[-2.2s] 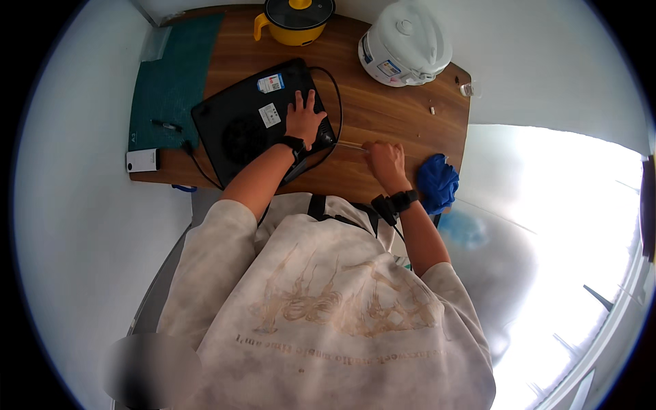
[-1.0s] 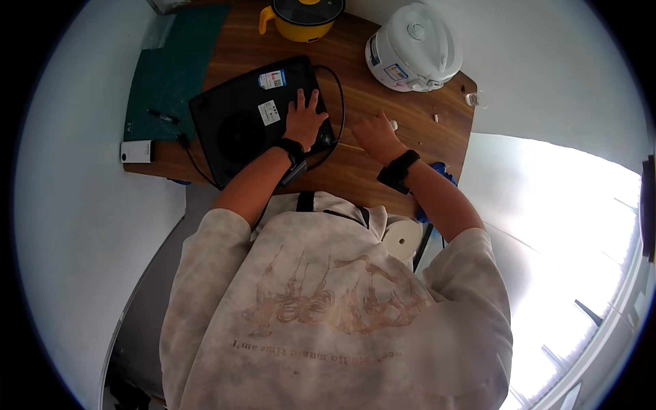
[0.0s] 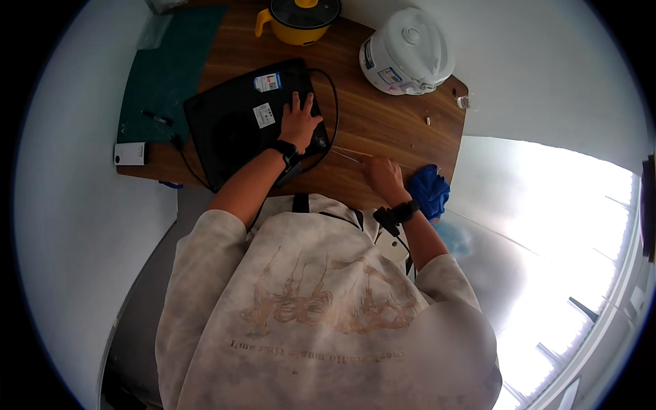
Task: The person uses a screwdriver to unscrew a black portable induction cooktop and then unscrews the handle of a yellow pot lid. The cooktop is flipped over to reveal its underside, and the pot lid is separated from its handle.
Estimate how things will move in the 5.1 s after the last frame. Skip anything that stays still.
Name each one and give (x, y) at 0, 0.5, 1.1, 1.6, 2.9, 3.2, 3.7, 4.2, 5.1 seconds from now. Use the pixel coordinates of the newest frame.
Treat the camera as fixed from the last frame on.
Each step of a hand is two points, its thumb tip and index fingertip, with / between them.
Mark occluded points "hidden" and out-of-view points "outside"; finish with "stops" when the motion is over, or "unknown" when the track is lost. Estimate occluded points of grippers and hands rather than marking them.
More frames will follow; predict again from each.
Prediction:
gray-handled screwdriver: (364, 164) (359, 151) (357, 134) (356, 131) (345, 125) (350, 129) (340, 180) (341, 170) (360, 178)
left hand: (294, 149)/(318, 117) (295, 150)/(318, 118) (296, 151)/(318, 118) (296, 150)/(317, 118) (297, 150)/(317, 117) (296, 150)/(318, 118) (295, 149)/(318, 118) (294, 150)/(317, 118) (307, 151)/(318, 137)
right hand: (363, 167)/(363, 163) (361, 154)/(357, 151) (361, 142)/(358, 143) (359, 137)/(356, 138) (343, 135)/(345, 134) (349, 136)/(347, 132) (333, 168)/(337, 172) (344, 157)/(332, 165) (362, 167)/(350, 174)

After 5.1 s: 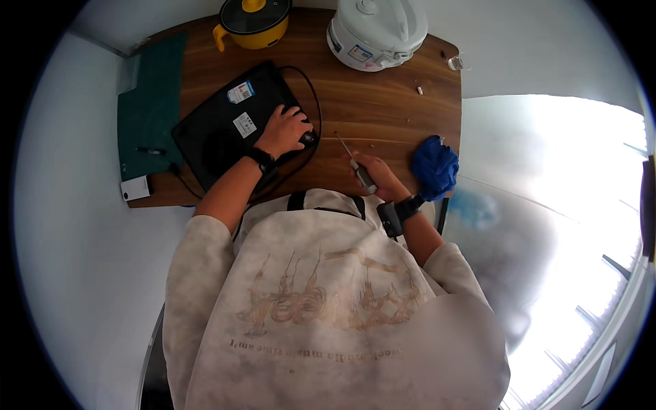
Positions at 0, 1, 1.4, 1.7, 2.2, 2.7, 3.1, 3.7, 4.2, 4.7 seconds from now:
gray-handled screwdriver: (356, 165) (345, 137) (340, 124) (340, 123) (332, 117) (339, 162) (305, 162) (355, 150) (347, 144) (379, 158)
left hand: (299, 148)/(307, 131) (284, 152)/(307, 132) (284, 152)/(308, 131) (285, 153)/(308, 131) (285, 152)/(308, 130) (285, 152)/(308, 132) (284, 151)/(308, 130) (286, 152)/(309, 130) (290, 151)/(310, 130) (207, 182)/(204, 179)
right hand: (356, 153)/(345, 162) (349, 142)/(349, 143) (344, 133)/(345, 135) (343, 130)/(346, 132) (333, 128)/(335, 129) (326, 157)/(330, 157) (308, 145)/(301, 154) (355, 155)/(356, 148) (349, 147)/(352, 143) (377, 165)/(382, 162)

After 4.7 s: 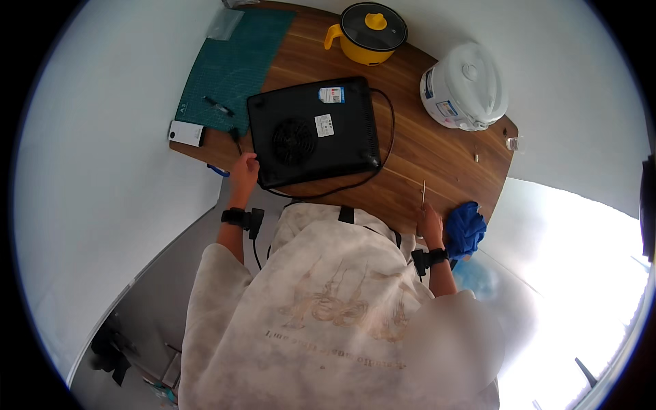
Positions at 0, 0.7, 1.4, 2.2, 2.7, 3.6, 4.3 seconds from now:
left hand: (260, 160)/(258, 156) (261, 178)/(260, 180) (329, 170)/(330, 172) (279, 148)/(285, 144) (272, 131)/(275, 125) (261, 143)/(256, 144) (267, 177)/(261, 134)
right hand: (418, 209)/(422, 208) (423, 206)/(431, 202) (368, 215)/(369, 196) (378, 181)/(383, 168) (368, 166)/(391, 148) (378, 144)/(372, 160) (382, 134)/(368, 149)

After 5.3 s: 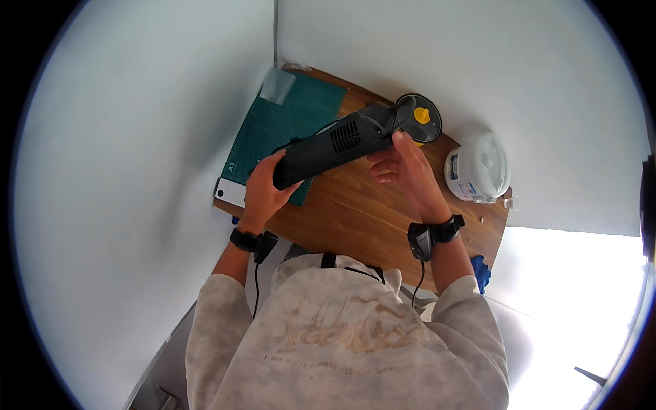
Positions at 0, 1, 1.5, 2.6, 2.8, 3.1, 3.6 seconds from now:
black induction cooktop: (336, 146) (293, 118) (295, 120) (300, 117) (302, 112) (299, 107) (300, 86)
left hand: (297, 179)/(285, 154) (256, 125)/(255, 130) (263, 113)/(256, 125) (267, 109)/(259, 114) (274, 106)/(270, 108) (285, 93)/(276, 86) (306, 100)/(294, 75)
right hand: (397, 135)/(382, 148) (319, 160)/(320, 153) (323, 159)/(326, 159) (327, 158)/(332, 160) (332, 156)/(335, 153) (322, 156)/(324, 149) (299, 131)/(301, 126)

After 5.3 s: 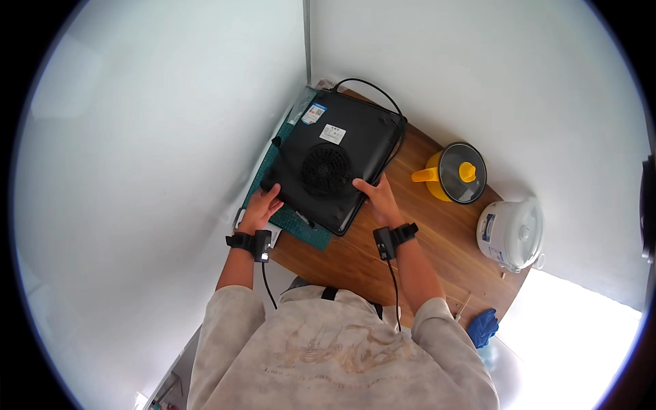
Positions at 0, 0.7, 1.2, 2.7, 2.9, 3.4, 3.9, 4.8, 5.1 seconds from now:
black induction cooktop: (334, 159) (328, 150) (325, 148) (312, 130) stops
gray-handled screwdriver: (462, 309) (462, 309) (462, 309) (462, 309) (462, 309) (459, 315) (470, 317) (489, 301) (472, 291)
glass pot lid with yellow knob: (463, 172) (463, 172) (463, 172) (459, 167) (453, 163) (464, 175) (427, 292) (444, 303) (433, 293)
left hand: (280, 186)/(277, 189) (280, 177)/(273, 177) (279, 176)/(275, 177) (460, 163)/(454, 151) (456, 160)/(448, 148) (459, 175)/(451, 165) (422, 296)/(425, 283) (455, 290)/(452, 289) (446, 288)/(440, 275)
right hand: (357, 182)/(366, 165) (353, 171)/(353, 170) (355, 179)/(364, 177) (441, 330)/(442, 328) (441, 329)/(442, 328) (438, 318)/(444, 320) (452, 318)/(455, 316) (461, 299)/(465, 295) (450, 290)/(453, 283)

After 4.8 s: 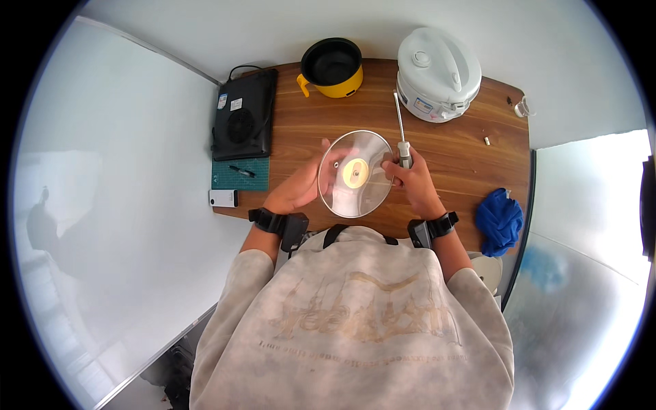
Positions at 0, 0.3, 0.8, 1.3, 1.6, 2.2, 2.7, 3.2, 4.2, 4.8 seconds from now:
gray-handled screwdriver: (403, 141) (390, 147) (402, 189) (398, 195) (394, 195) (391, 188) (385, 181) (375, 188) hidden (394, 176)
glass pot lid with yellow knob: (356, 173) (354, 174) (359, 178) (357, 185) (358, 186) (358, 186) (358, 188) (352, 186) (352, 187) (350, 165)
left hand: (331, 144)/(357, 154) (341, 153)/(349, 151) (348, 172)/(348, 162) (352, 182)/(350, 169) (351, 183)/(349, 173) (351, 182)/(348, 177) (352, 182)/(349, 178) (349, 183)/(345, 179) (351, 183)/(349, 180) (338, 165)/(337, 157)
right hand: (386, 165)/(394, 159) (382, 166)/(389, 159) (405, 193)/(410, 192) (399, 197)/(402, 197) (394, 197)/(398, 197) (389, 195)/(397, 193) (388, 186)/(392, 182) (377, 199)/(378, 200) (365, 194)/(368, 189) (404, 175)/(403, 179)

